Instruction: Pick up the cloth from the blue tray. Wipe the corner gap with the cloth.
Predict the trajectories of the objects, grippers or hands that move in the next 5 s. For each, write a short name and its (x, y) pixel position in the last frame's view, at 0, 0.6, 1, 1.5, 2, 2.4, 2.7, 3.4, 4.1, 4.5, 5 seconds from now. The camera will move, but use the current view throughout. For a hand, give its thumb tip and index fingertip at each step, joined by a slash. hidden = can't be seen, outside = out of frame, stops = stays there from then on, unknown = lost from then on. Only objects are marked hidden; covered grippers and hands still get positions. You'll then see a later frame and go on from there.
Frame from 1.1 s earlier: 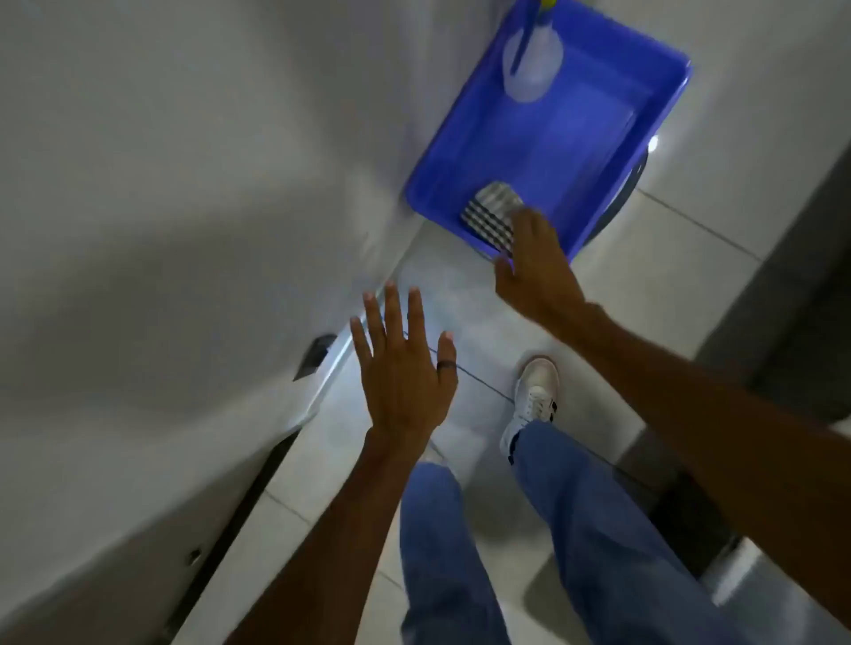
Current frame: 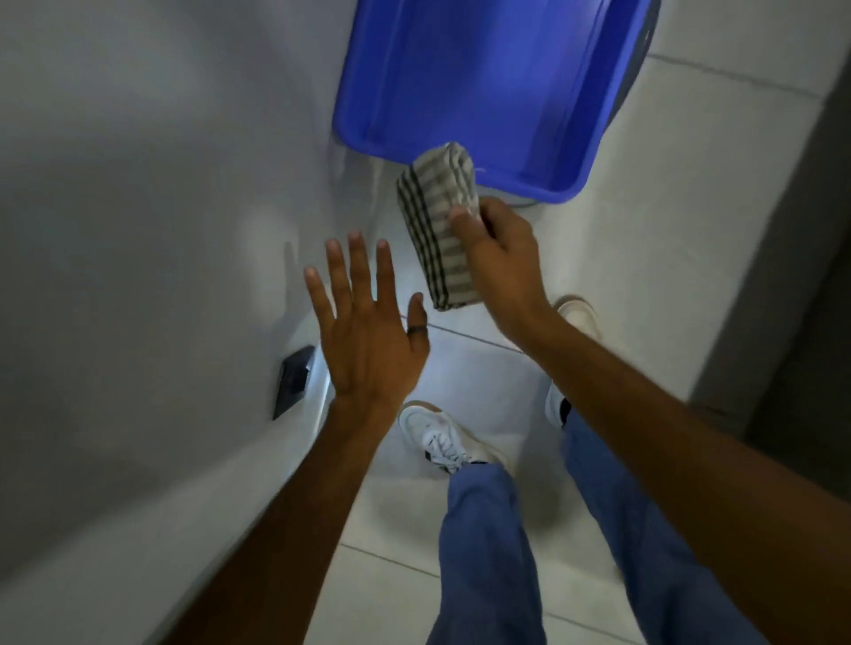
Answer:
black and white checkered cloth: (439, 226) (387, 299) (367, 264) (365, 268) (387, 179) (371, 234) (382, 193) (348, 344) (338, 376) (344, 351) (338, 369)
left hand: (417, 291)/(372, 234) (345, 276)/(332, 229) (349, 266)/(346, 217) (325, 278)/(328, 231) (323, 269)/(323, 228) (328, 269)/(322, 227) (329, 265)/(326, 222) (322, 276)/(316, 233) (295, 387)/(284, 358) (289, 409)/(282, 381) (292, 408)/(287, 380)
right hand: (461, 209)/(455, 216) (388, 296)/(393, 296) (358, 295)/(372, 257) (352, 288)/(372, 265) (387, 180)/(397, 164) (362, 256)/(375, 231) (371, 210)/(389, 185) (339, 352)/(360, 325) (317, 398)/(345, 364) (323, 371)/(354, 339) (318, 392)/(348, 356)

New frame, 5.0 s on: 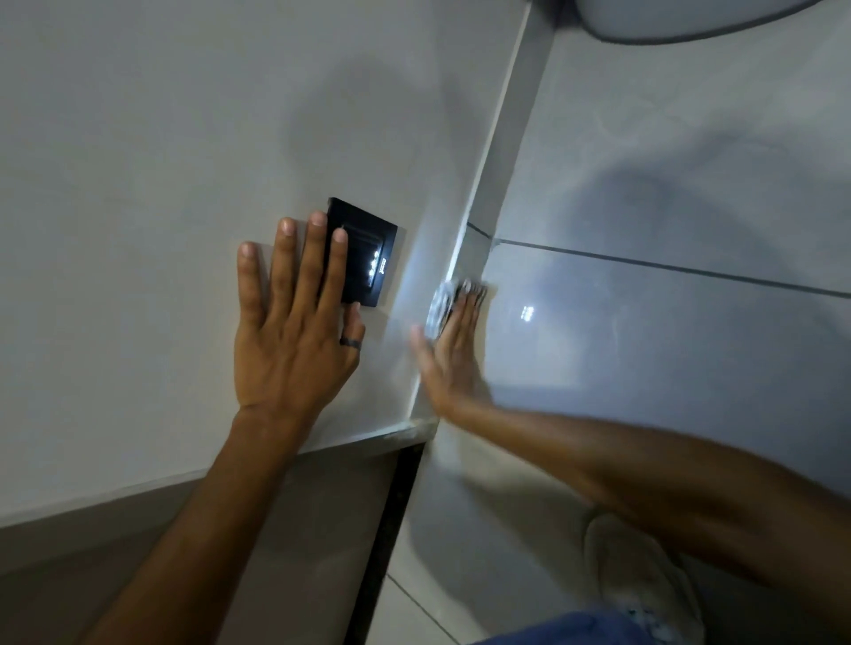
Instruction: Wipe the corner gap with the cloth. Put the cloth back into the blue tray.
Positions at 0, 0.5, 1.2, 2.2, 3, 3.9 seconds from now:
black and white checkered cloth: (448, 306) (452, 296) (426, 379) (485, 202) (528, 199) outside
left hand: (349, 297)/(329, 221) (349, 296)/(329, 222) (352, 295)/(331, 217) (344, 297)/(325, 220) (490, 175)/(422, 121) outside
right hand: (414, 328)/(466, 295) (418, 308)/(471, 284) (385, 402)/(447, 364) (475, 247)/(496, 184) (555, 200)/(491, 183) outside

